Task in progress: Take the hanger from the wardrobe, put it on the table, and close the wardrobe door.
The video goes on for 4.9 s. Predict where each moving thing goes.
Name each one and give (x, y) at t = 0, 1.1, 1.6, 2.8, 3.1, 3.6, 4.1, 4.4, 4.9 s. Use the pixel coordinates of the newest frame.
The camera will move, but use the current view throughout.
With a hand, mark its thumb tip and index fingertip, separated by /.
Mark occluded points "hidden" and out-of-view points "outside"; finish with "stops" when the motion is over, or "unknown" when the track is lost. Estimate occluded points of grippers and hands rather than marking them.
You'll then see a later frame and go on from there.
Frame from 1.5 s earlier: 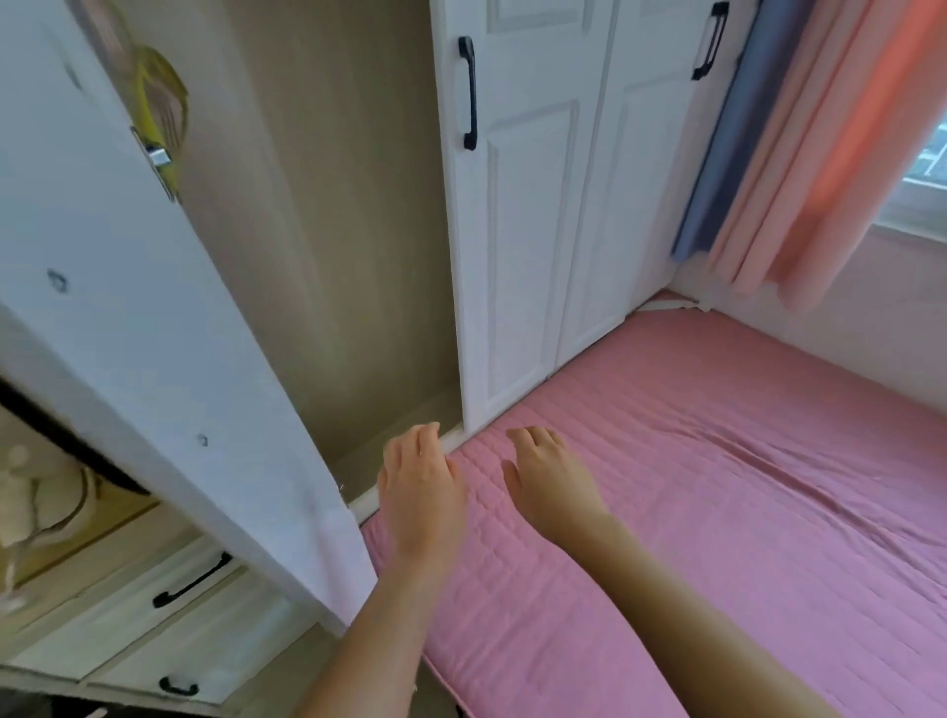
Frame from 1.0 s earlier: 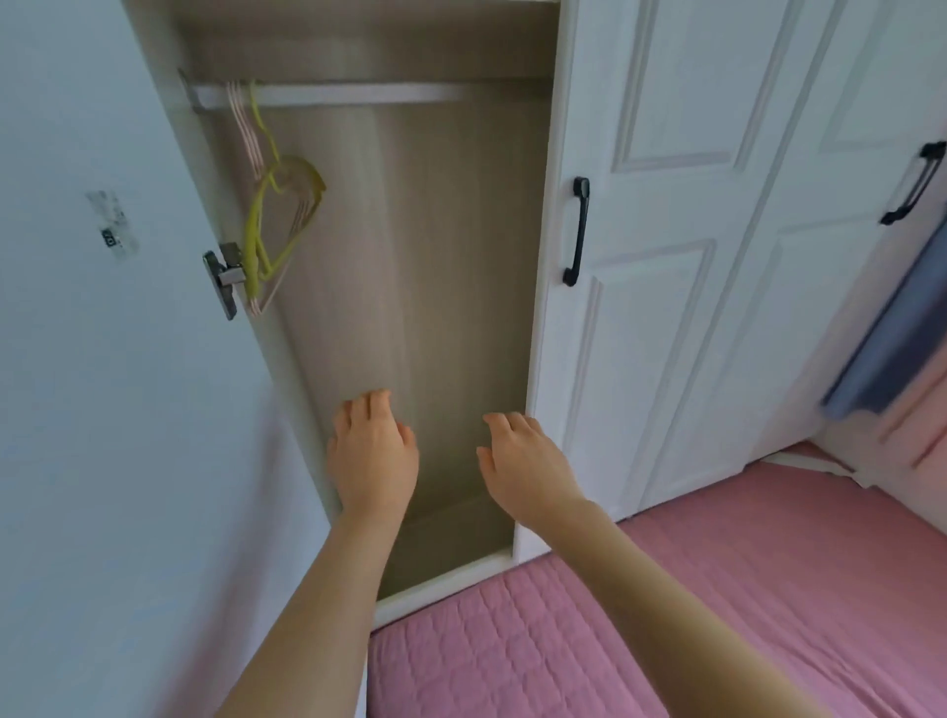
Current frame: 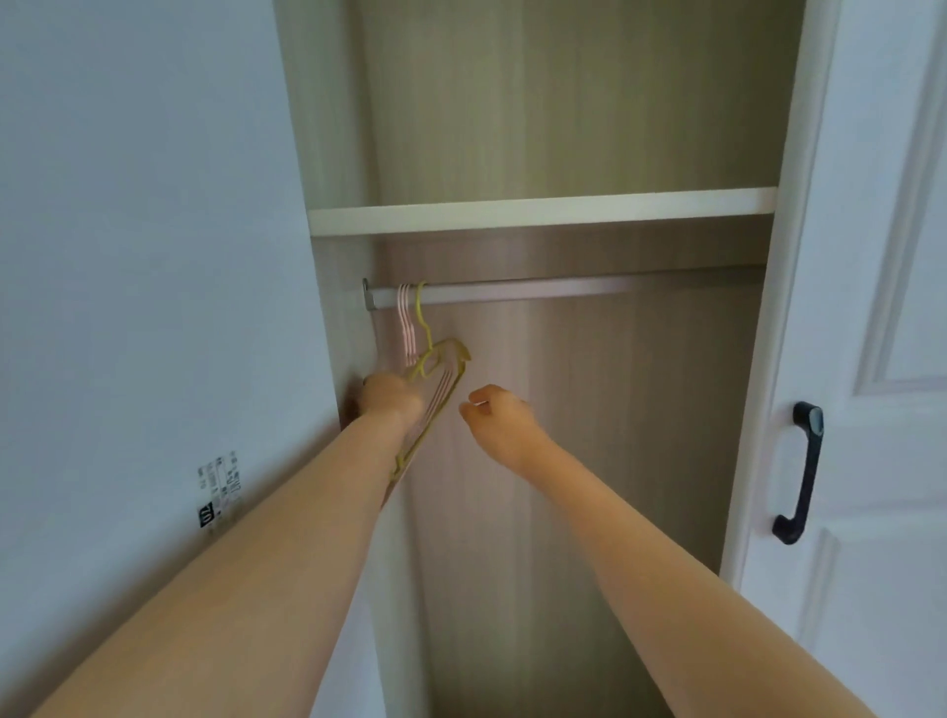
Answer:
bunch of pink and yellow hangers: (429, 382) (444, 403) (451, 398) outside outside hidden hidden hidden hidden
left hand: (398, 387)/(393, 394) (427, 427)/(432, 415) (429, 415)/(442, 404) outside outside unknown
right hand: (467, 402)/(472, 398) (463, 408)/(458, 418) (465, 392)/(465, 400) outside outside unknown

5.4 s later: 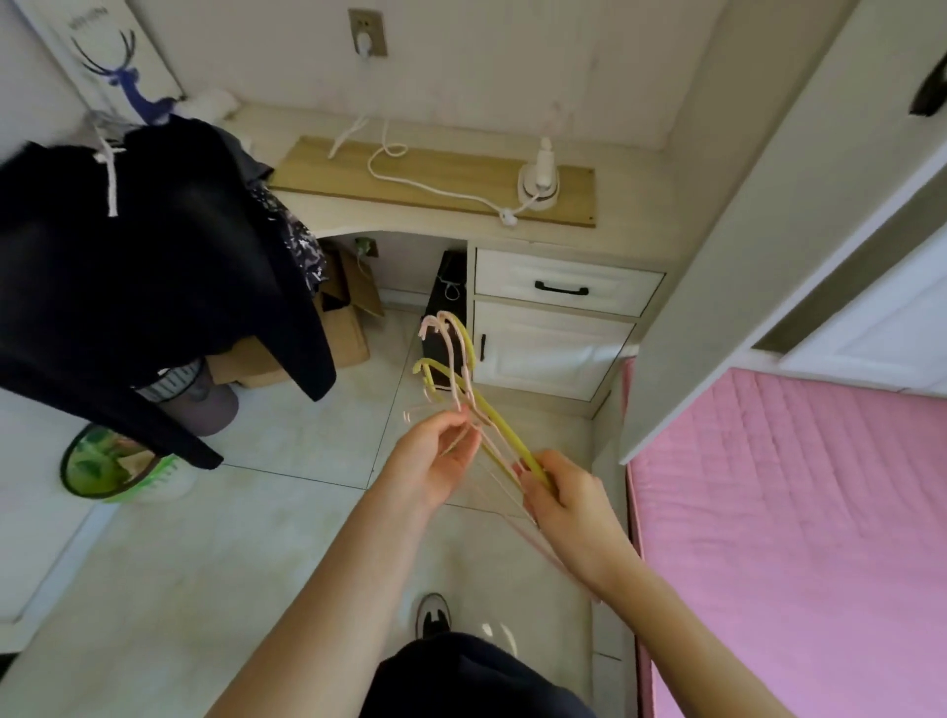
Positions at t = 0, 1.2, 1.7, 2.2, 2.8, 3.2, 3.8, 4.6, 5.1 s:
bunch of pink and yellow hangers: (488, 429) (560, 289) (629, 238) (625, 178) (652, 158) (661, 156) (646, 178) (643, 196) (642, 200)
left hand: (470, 416)/(478, 410) (554, 254)/(559, 251) (637, 184)/(618, 181) (651, 83)/(652, 92) (659, 77)/(667, 80) (632, 113)/(630, 123) (602, 153)/(601, 150) (586, 201)/(597, 196) (583, 211)/(597, 201)
right hand: (524, 470)/(522, 490) (566, 283)/(554, 292) (635, 226)/(624, 226) (621, 178)/(611, 181) (644, 169)/(636, 170) (653, 185)/(645, 189) (643, 201)/(637, 202) (636, 215)/(632, 221) (638, 217)/(637, 222)

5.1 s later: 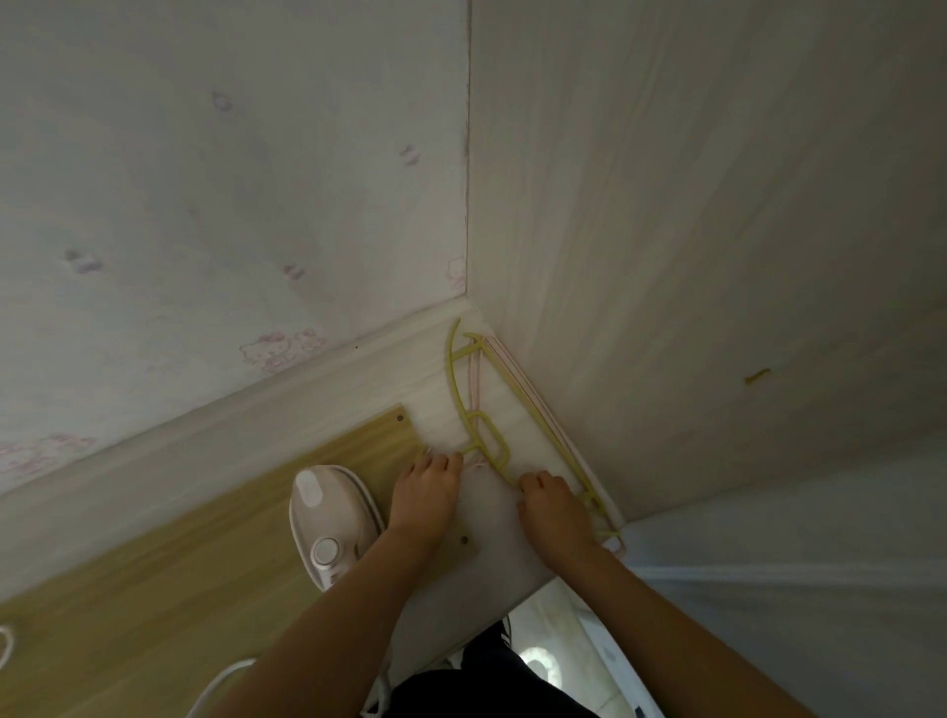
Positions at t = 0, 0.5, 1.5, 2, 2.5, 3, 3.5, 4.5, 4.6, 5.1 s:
bunch of pink and yellow hangers: (500, 422) (514, 448) stops
white wardrobe door with black handle: (843, 577) (843, 577) (843, 577) (843, 577) outside outside outside (867, 182) (854, 167) (790, 132)
left hand: (437, 519)/(447, 486) (462, 540)/(479, 491) outside outside unknown
right hand: (528, 495)/(526, 487) (548, 572)/(551, 536) outside unknown

